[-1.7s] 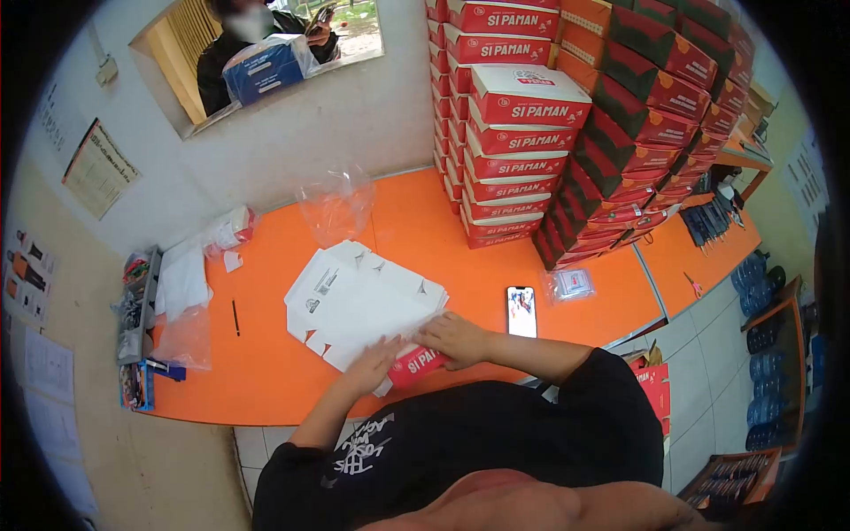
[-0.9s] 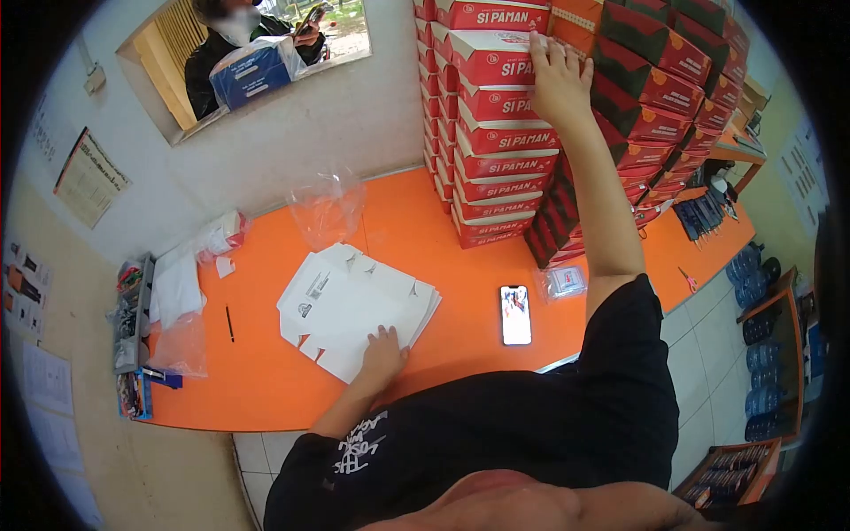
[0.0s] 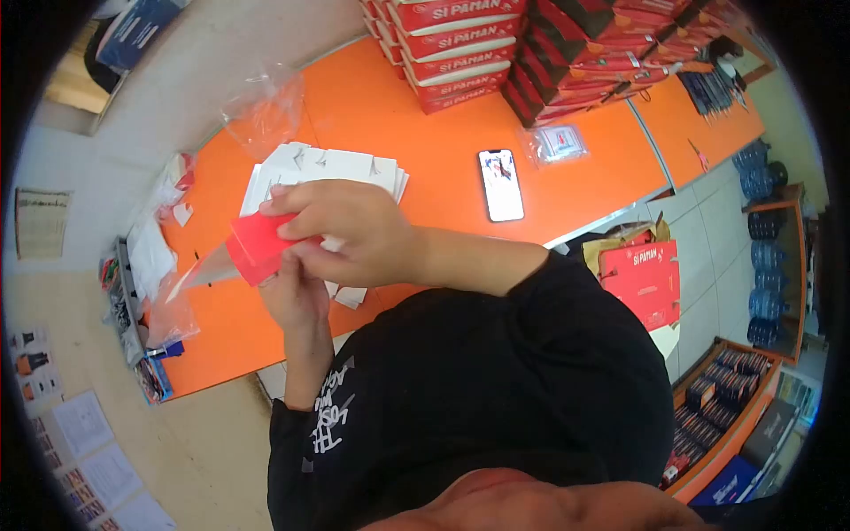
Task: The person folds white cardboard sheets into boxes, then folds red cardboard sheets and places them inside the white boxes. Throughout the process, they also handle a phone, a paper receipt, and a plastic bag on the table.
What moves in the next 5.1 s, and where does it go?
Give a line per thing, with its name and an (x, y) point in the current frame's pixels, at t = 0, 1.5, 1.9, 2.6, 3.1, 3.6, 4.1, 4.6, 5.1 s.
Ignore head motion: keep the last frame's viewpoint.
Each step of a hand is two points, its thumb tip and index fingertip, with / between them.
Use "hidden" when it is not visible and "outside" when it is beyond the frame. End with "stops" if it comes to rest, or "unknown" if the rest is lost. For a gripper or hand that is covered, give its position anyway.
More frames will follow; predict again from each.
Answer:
red and white Si Paman cardboard box: (255, 248) (281, 236) (265, 228) (280, 260) (285, 262) (300, 254) (376, 251) (368, 255) (367, 253)
left hand: (273, 247)/(268, 214) (306, 243)/(301, 219) (304, 279)/(303, 246) (285, 251)/(277, 238) (345, 251)/(336, 241) (336, 238)/(329, 232) (345, 280)/(354, 263) (358, 298)/(349, 251) (347, 294)/(360, 262)
right hand: (301, 247)/(293, 237) (313, 237)/(287, 229) (333, 194)/(311, 169) (324, 250)/(320, 247) (349, 246)/(353, 240) (332, 230)/(335, 226) (351, 237)/(341, 219) (406, 275)/(376, 252) (410, 259)/(378, 256)

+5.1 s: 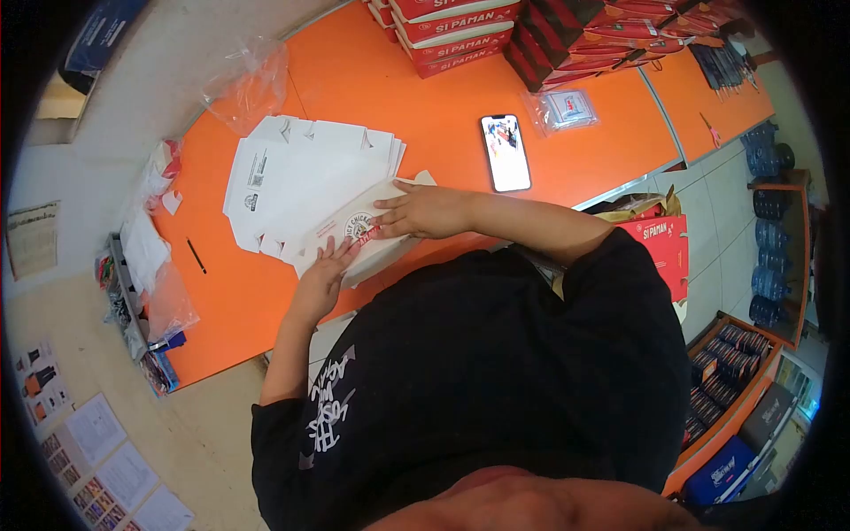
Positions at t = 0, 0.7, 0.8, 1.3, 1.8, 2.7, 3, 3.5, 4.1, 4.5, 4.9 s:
red and white Si Paman cardboard box: (364, 231) (366, 244) (348, 243) (326, 267) (308, 260) (309, 217) (309, 209) (305, 203) (272, 206) hidden hidden
left hand: (344, 275)/(356, 241) (378, 278)/(323, 215) (375, 271)/(321, 217) (350, 303)/(294, 226) (256, 317)/(218, 230) (268, 238)/(316, 201) (273, 238)/(318, 198) (267, 242)/(313, 204) (338, 253)/(292, 207) (377, 202)/(323, 153) (375, 223)/(347, 201)
right hand: (410, 235)/(375, 233) (370, 224)/(355, 202) (363, 246)/(335, 216) (395, 254)/(353, 254) (352, 301)/(286, 269) (347, 226)/(321, 191) (353, 211)/(337, 165) (351, 208)/(340, 153) (338, 222)/(305, 168) unknown

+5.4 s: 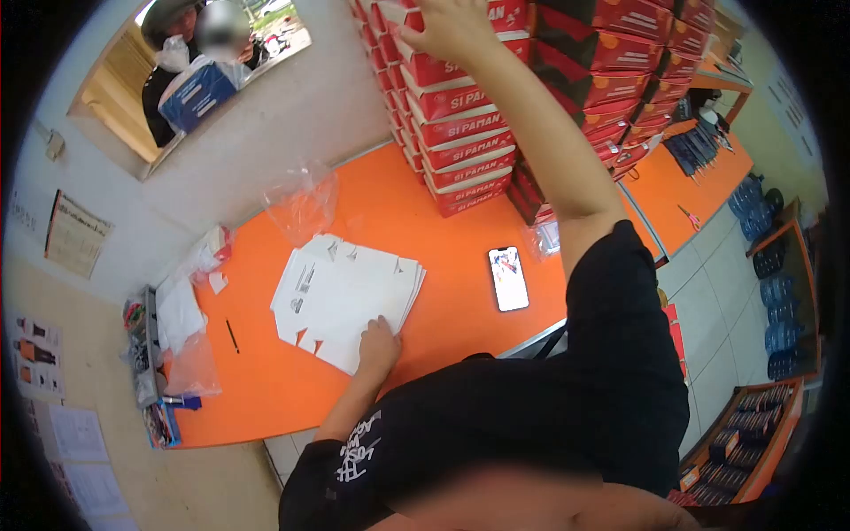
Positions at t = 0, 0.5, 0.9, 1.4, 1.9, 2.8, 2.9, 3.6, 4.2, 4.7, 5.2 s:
red and white Si Paman cardboard box: (345, 300) (328, 292) (343, 310) (285, 349) (291, 362) (301, 297) (295, 287) (280, 314) (325, 332) (316, 327) (352, 323)
left hand: (399, 333)/(378, 314) (351, 320)/(344, 307) (277, 342)/(289, 313) (333, 323)/(312, 302) (351, 314)/(330, 294) (355, 342)/(344, 310) (336, 338)/(331, 309) (329, 313)/(318, 309) (365, 329)/(359, 325) (360, 312)/(352, 307) (360, 351)/(370, 342)
right hand: (412, 16)/outside (342, 298)/(333, 258) (360, 351)/(355, 345) (367, 328)/(366, 321) (344, 321)/(335, 310) (372, 246)/(358, 233) (369, 280)/(349, 252) (351, 318)/(355, 312) (381, 292)/(385, 289) (365, 308)/(363, 307) (370, 302)/(362, 295)

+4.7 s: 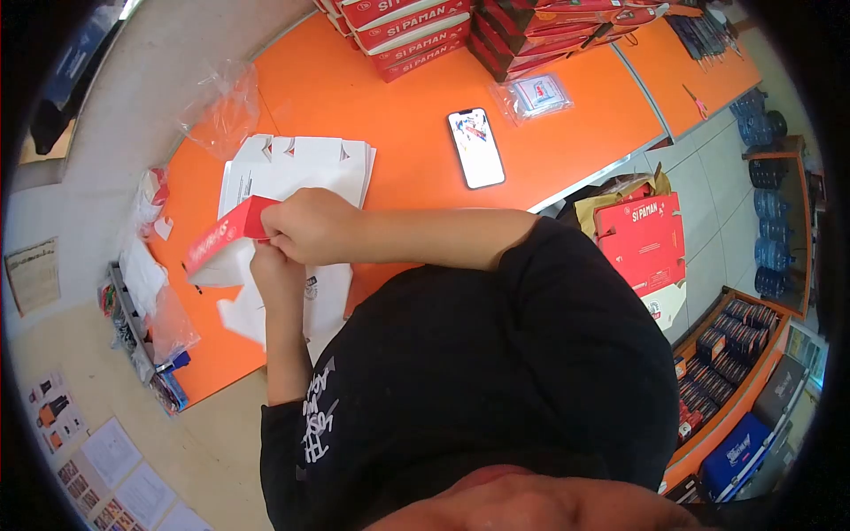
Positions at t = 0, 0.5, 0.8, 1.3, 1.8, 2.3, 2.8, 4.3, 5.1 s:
red and white Si Paman cardboard box: (252, 252) (293, 234) (305, 232) (316, 229) (317, 242) (307, 256) (282, 271) (234, 223) (329, 207)
left hand: (287, 228)/(278, 225) (306, 267)/(315, 253) (307, 295)/(313, 262) (314, 275)/(315, 246) (305, 279)/(258, 238) (328, 298)/(267, 233) (272, 309)/(225, 230) (309, 237)/(301, 202) (314, 243)/(311, 214)
right hand: (282, 231)/(281, 229) (290, 218)/(281, 210) (356, 229)/(330, 216) (354, 236)/(328, 231) (343, 200)/(350, 204) (348, 220)/(301, 224) (309, 292)/(244, 254) (285, 257)/(248, 187) unknown

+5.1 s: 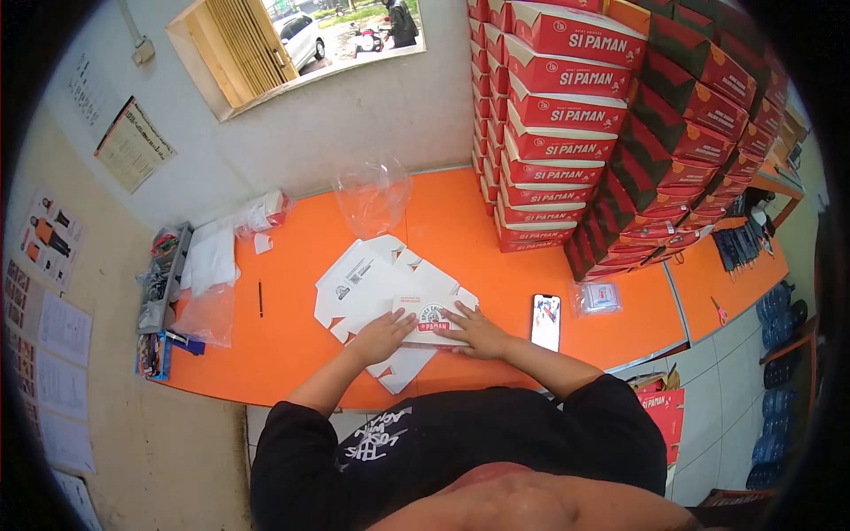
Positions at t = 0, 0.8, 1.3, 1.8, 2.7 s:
red and white Si Paman cardboard box: (430, 320) (432, 289) (569, 9) hidden hidden
red and white Si Paman cardboard box: (372, 295) (372, 295) (372, 295) (454, 298) (432, 288)
left hand: (405, 339)/(415, 317) (373, 309)/(392, 302) (431, 354)/(424, 329) (377, 321)/(380, 318) (369, 294)/(387, 279)

